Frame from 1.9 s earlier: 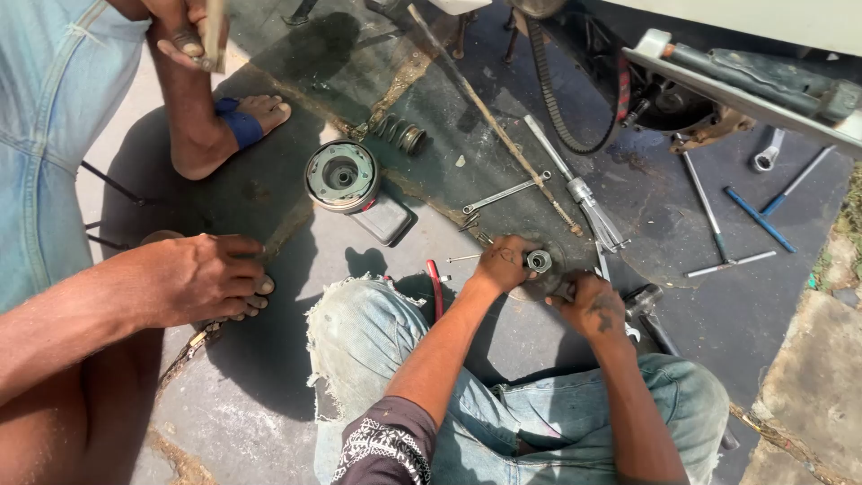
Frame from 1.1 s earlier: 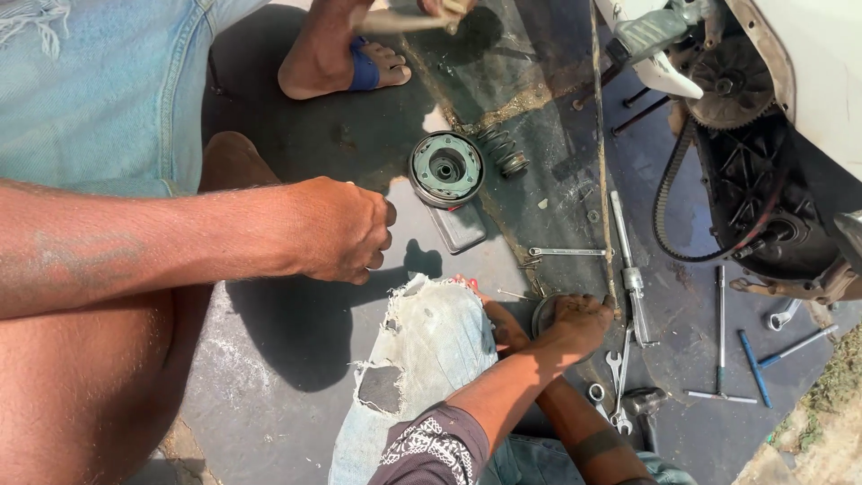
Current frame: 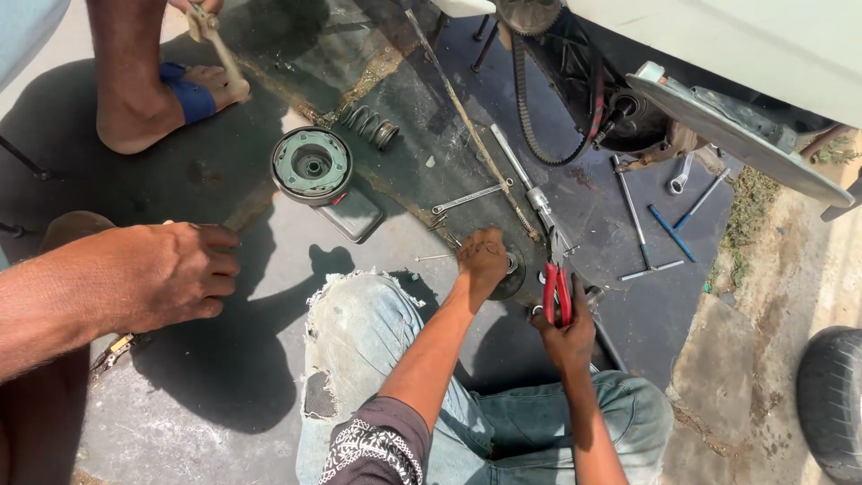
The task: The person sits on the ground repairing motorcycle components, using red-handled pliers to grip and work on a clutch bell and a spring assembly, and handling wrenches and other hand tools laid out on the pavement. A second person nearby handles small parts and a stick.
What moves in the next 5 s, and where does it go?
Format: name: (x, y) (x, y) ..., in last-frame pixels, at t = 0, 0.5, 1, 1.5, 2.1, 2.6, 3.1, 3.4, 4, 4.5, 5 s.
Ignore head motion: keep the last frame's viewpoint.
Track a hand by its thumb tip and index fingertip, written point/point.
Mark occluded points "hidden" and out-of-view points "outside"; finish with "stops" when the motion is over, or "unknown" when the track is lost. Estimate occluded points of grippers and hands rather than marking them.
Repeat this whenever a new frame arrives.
red-handled pliers: (556, 279) (531, 276) (522, 279) (522, 278) (533, 278) (555, 276) (559, 281) (578, 298) stops
metal pulley disc with hub and nut: (506, 269) (496, 262) (496, 263) (497, 262) (499, 265) (510, 261) (522, 258) (523, 258) (507, 268) stops
left hand: (497, 244)/(498, 241) (492, 256)/(484, 250) (494, 257)/(485, 254) (492, 257)/(487, 251) (487, 263)/(487, 256) (510, 278)/(513, 241) (526, 263)/(527, 236) (524, 257)/(524, 243) (500, 260)/(491, 250) (492, 254)/(492, 247) (496, 254)/(498, 249)
right hand: (530, 318)/(572, 277) (509, 326)/(548, 277) (503, 328)/(536, 281) (506, 326)/(536, 279) (507, 325)/(544, 282) (519, 314)/(561, 284) (522, 288)/(556, 251) (518, 274)/(534, 243) (505, 279)/(523, 254) (501, 278)/(517, 257) (498, 278)/(515, 269)

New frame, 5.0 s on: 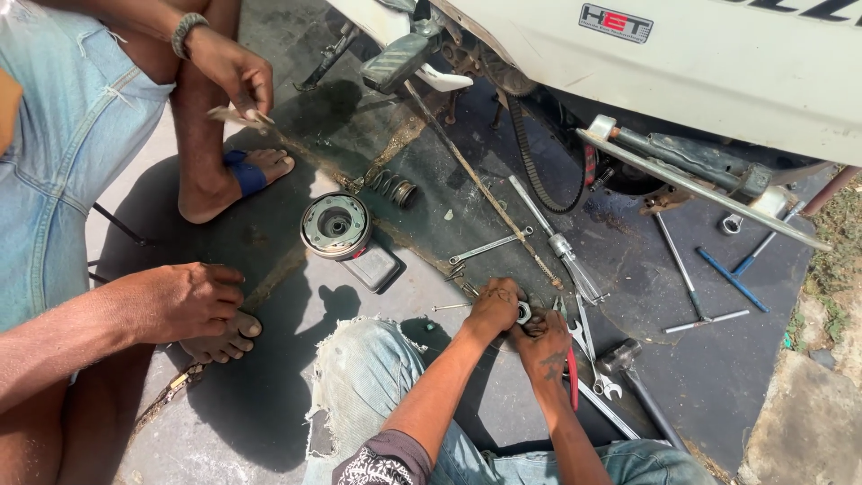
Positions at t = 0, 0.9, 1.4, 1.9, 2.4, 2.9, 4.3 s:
red-handled pliers: (568, 350) (568, 350) (568, 350) (561, 335) (574, 333) (534, 332) (559, 319)
left hand: (513, 300)/(518, 294) (511, 298)/(513, 296) (510, 299)/(516, 297) (519, 312)/(518, 290) (502, 289)/(504, 288) stops
right hand: (512, 324)/(530, 316) (515, 326)/(531, 310) (514, 325)/(531, 304) (530, 366)/(577, 339) (553, 359)/(568, 334) (524, 359)/(553, 311) (534, 346)/(566, 309)

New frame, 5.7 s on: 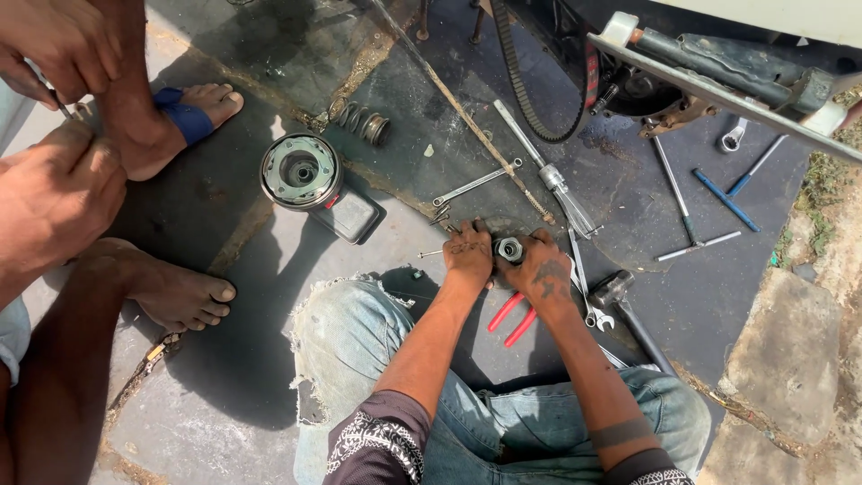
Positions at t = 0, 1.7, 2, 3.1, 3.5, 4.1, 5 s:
red-handled pliers: (516, 309) (516, 309) (516, 309) (516, 309) (531, 327) (565, 348) (493, 397)
metal pulley disc with hub and nut: (509, 251) (497, 248) (498, 254) (499, 264) (503, 266) (521, 264) (526, 278)
left hand: (489, 271)/(475, 222) (477, 257)/(479, 227) (479, 265)/(477, 236) (480, 292)/(465, 228) (491, 288)/(465, 232) (500, 247)/(504, 229) (534, 281)/(540, 264)
right hand: (499, 261)/(515, 240) (489, 229)/(504, 220) (486, 233)/(497, 230) (519, 266)/(542, 256) (486, 330)/(545, 299) (555, 323)/(552, 317) (506, 405)/(493, 384)

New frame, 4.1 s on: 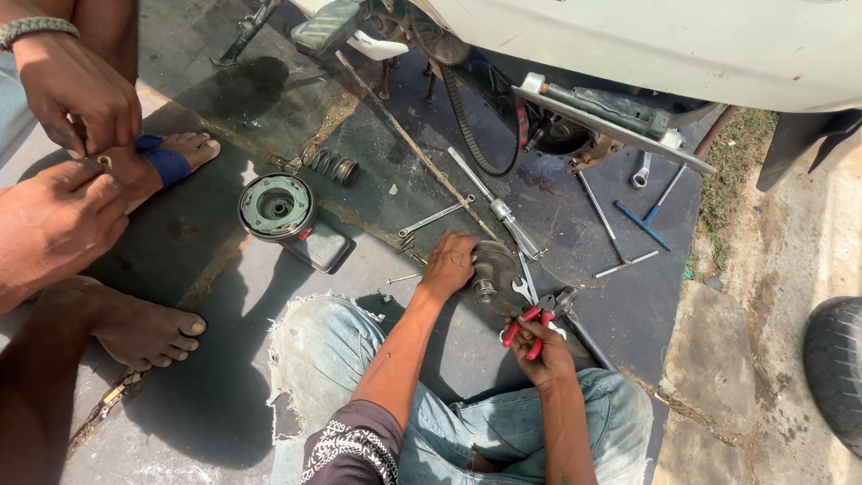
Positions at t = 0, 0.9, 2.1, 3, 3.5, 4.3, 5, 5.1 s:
red-handled pliers: (533, 321) (481, 355) (478, 339) (500, 334) (505, 333) (502, 353) (477, 332) (477, 329)
metal pulley disc with hub and nut: (492, 272) (497, 280) (512, 283) (515, 285) (517, 289) (494, 256) stops
left hand: (472, 258)/(474, 243) (504, 283)/(507, 268) (519, 296)/(523, 269) (528, 285)/(538, 258) (532, 287)/(541, 260) (494, 245)/(491, 224) (499, 260)/(501, 239) (499, 261)/(500, 239)
right hand: (524, 319)/(522, 316) (489, 388)/(476, 376) (489, 371)/(484, 364) (510, 366)/(505, 366) (518, 378)/(515, 359) (518, 369)/(498, 373) (508, 352)/(489, 340) (508, 352)/(492, 340)

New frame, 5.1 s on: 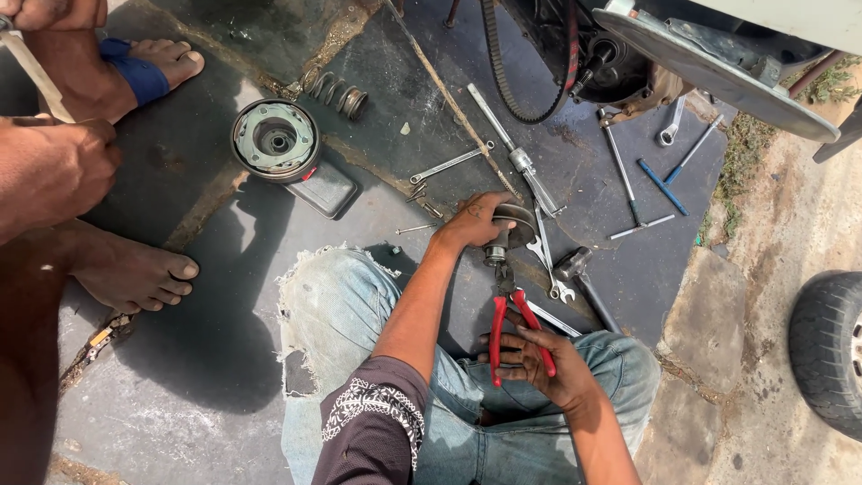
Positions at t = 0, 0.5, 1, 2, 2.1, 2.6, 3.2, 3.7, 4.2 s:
left hand: (513, 228)/(515, 204) (529, 236)/(518, 214) (523, 255)/(511, 224) (530, 250)/(498, 219) (528, 245)/(498, 221) (540, 258)/(513, 236) (536, 252)/(527, 239) (532, 244)/(523, 244) (530, 243)/(521, 243)
right hand: (523, 326)/(500, 310) (529, 325)/(498, 313) (523, 340)/(480, 327) (523, 345)/(484, 327) (521, 344)/(482, 327) (509, 347)/(492, 328) (520, 341)/(505, 344) (513, 334)/(502, 333) (519, 331)/(503, 326)

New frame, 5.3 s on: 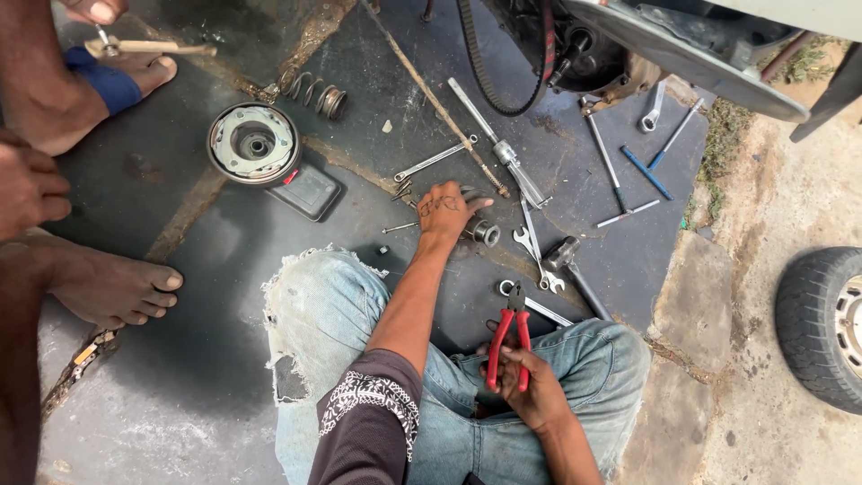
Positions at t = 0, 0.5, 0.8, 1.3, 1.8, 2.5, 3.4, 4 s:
red-handled pliers: (512, 329) (504, 276) (490, 280) (503, 266) (524, 262) (493, 268) (480, 261) (493, 253)
metal pulley disc with hub and nut: (475, 224) (460, 250) stops
left hand: (491, 206)/(461, 200) (448, 212)/(431, 214) (458, 214)/(452, 202) (430, 243)/(432, 227) (429, 251)/(431, 228) (421, 238)/(422, 227) (427, 221)/(426, 204) (427, 219)/(425, 202)
right hand: (507, 350)/(489, 338) (503, 298)/(486, 302) (501, 296)/(475, 306) (511, 290)/(481, 297) (519, 288)/(491, 291) (499, 279)/(485, 293) (464, 300)/(499, 253) (468, 298)/(507, 252)

